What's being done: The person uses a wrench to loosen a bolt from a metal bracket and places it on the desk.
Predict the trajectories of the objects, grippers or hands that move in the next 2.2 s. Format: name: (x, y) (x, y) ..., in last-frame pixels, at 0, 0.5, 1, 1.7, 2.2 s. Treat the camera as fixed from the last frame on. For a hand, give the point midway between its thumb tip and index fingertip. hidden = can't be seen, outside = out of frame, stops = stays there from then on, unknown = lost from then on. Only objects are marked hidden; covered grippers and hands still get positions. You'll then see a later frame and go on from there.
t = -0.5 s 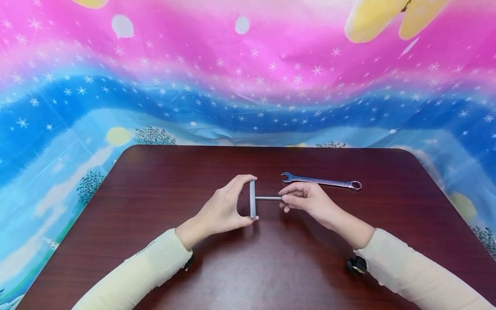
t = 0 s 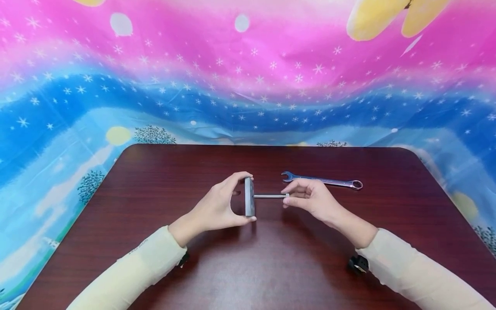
gray metal bracket plate: (250, 197) (244, 192) (249, 186) (255, 178) (248, 181)
long silver bolt: (272, 196) (277, 195) (283, 193) stops
left hand: (256, 198) (250, 193) (254, 185) (258, 177) (247, 179)

